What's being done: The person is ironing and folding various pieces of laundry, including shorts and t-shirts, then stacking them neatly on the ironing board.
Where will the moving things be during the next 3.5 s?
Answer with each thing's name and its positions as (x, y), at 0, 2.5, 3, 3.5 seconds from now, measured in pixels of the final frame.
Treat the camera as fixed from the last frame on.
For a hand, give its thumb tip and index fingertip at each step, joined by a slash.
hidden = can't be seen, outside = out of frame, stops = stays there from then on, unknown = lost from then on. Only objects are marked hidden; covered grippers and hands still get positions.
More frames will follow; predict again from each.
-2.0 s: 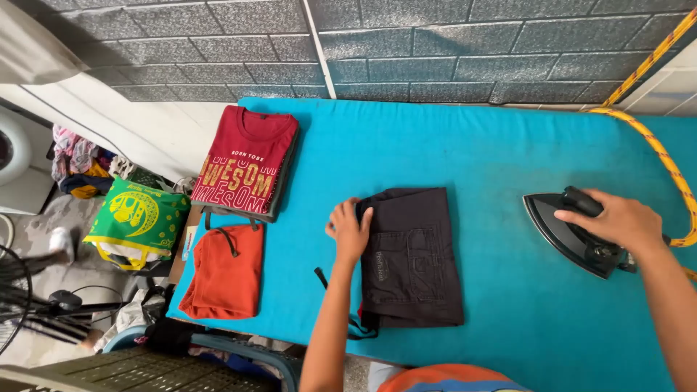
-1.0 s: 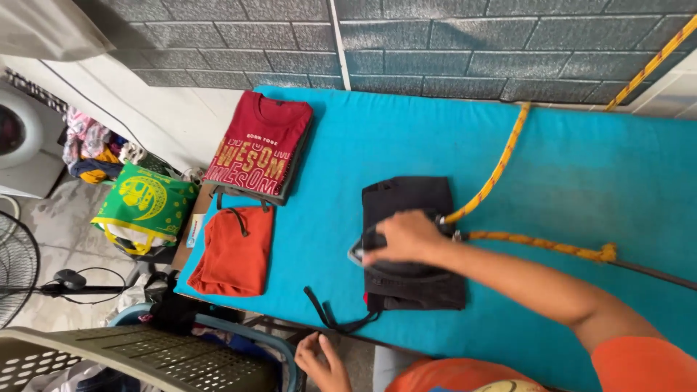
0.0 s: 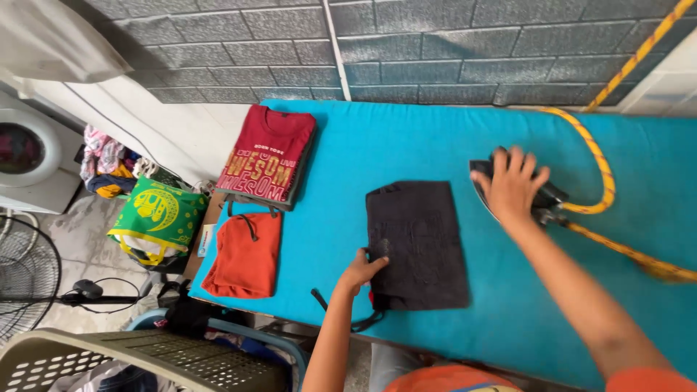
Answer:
black steam iron: (516, 196) (498, 190) (498, 190) hidden
dark gray drawstring shorts: (418, 245) (276, 141) stops
right hand: (477, 179)/(499, 156) (398, 259)/(401, 244) stops

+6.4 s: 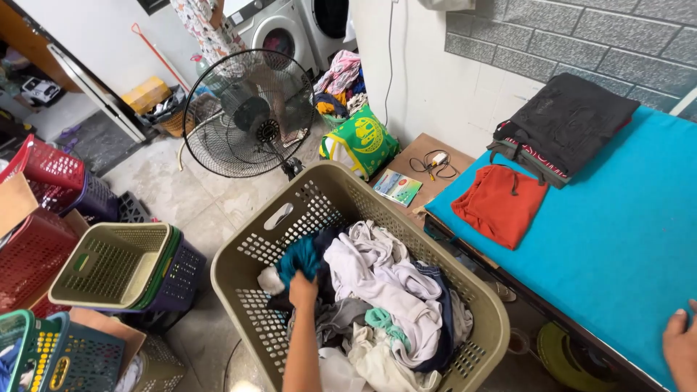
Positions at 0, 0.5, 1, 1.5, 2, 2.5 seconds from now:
navy pants with light blue stripes: (325, 242) (325, 242) (323, 242) (315, 243) (326, 218) outside
teal garment: (298, 261) (275, 261) (296, 283) (296, 283) (296, 283) hidden
left hand: (316, 272)/(304, 275) (249, 242)/(247, 250) (323, 258)/(317, 265) (290, 241)/(290, 254) (214, 217)/(213, 224) outside

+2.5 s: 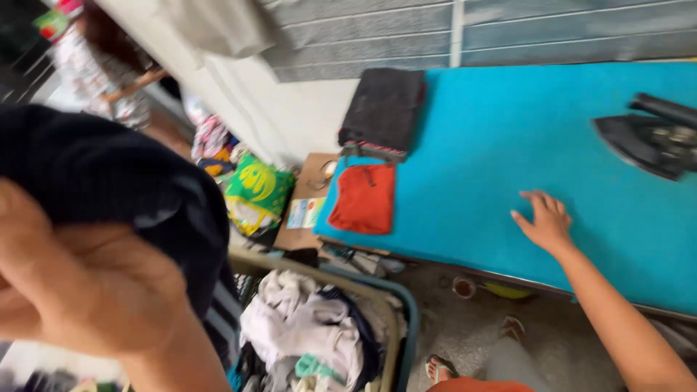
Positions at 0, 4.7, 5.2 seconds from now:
navy pants with light blue stripes: (125, 191) (608, 229) (631, 211)
right hand: (519, 210)/(526, 192) outside outside

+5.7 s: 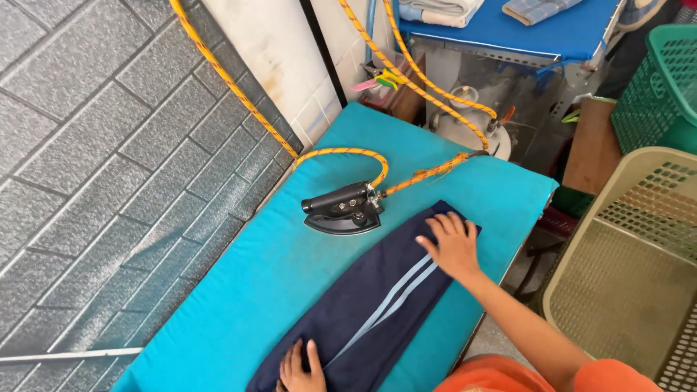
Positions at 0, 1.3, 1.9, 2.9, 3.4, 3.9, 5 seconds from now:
black steam iron: (343, 210) (343, 219) (353, 276) (322, 235) (331, 228) (331, 228) (315, 275)
navy pants with light blue stripes: (365, 307) (365, 307) (365, 307) (367, 321) (338, 304) (367, 322) (351, 331)
left hand: (311, 344)/(300, 341) (299, 340)/(287, 333) (310, 379)/(275, 377) outside outside outside (274, 377)/(267, 368)
right hand: (419, 239)/(430, 220) (297, 237)/(318, 214) (309, 297)/(331, 269) (303, 250)/(288, 236) (439, 201)/(431, 200) (476, 227)/(463, 241) (293, 307)/(312, 273)

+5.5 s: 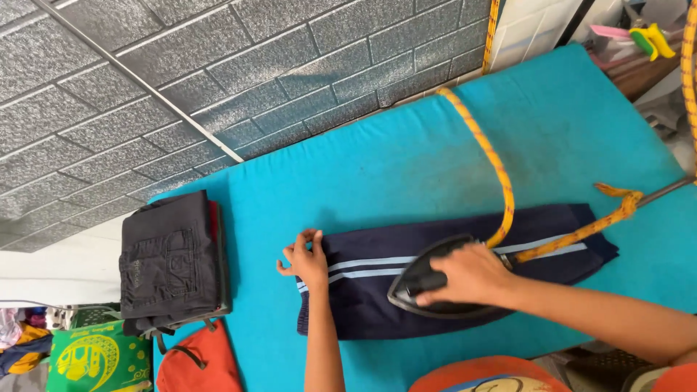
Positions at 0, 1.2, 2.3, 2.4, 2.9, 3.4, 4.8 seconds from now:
black steam iron: (444, 283) (434, 180) (434, 180) (434, 180) (434, 180) (434, 180) (372, 276)
navy pants with light blue stripes: (446, 272) (436, 277) (373, 295) (368, 301) (365, 301) (375, 314) (375, 314)
left hand: (320, 232)/(317, 236) (463, 327)/(465, 297) (355, 327)/(350, 311) (348, 335)/(348, 311) (399, 346)/(375, 334) (348, 346)/(322, 341) (325, 324)/(325, 328)
right hand: (417, 304)/(445, 279) (545, 258)/(571, 246) (370, 315)/(374, 269) (357, 321)/(354, 272) (391, 244)/(395, 228) (408, 243)/(413, 221) (321, 280)/(359, 263)

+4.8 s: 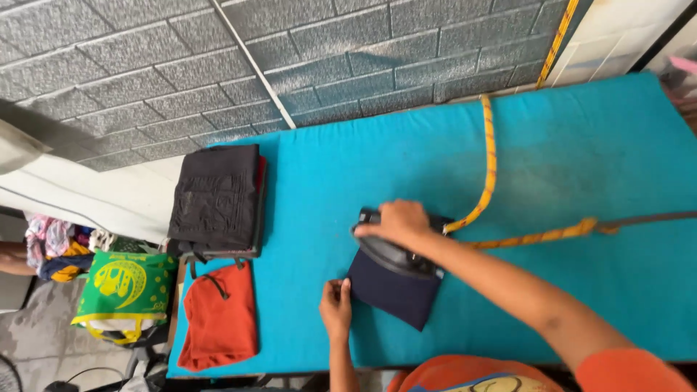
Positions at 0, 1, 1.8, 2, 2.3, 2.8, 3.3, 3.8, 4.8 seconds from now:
black steam iron: (399, 246) (420, 304) (504, 190) (493, 192) stops
navy pants with light blue stripes: (396, 281) (396, 281) (389, 266) (379, 250) (230, 213) (185, 201) (187, 205) (159, 236) (266, 291)
orange drawstring shorts: (219, 316) (219, 316) (219, 316) (219, 316) (219, 316) (219, 316) (219, 316) (219, 316) (224, 286)
left hand: (345, 284)/(343, 289) (302, 293)/(317, 287) (370, 285)/(355, 279) (354, 275)/(351, 268) (219, 237)/(222, 225) (164, 227)/(175, 233) (169, 228)/(173, 236) (152, 261)/(150, 265) (207, 296)/(212, 261)
right hand: (354, 235)/(392, 228) (391, 362)/(410, 329) (465, 211)/(495, 219) (432, 228)/(440, 238) (309, 173)/(320, 180) (241, 173)/(255, 175) (229, 176)/(253, 174) (207, 208)/(220, 197) (350, 266)/(359, 252)

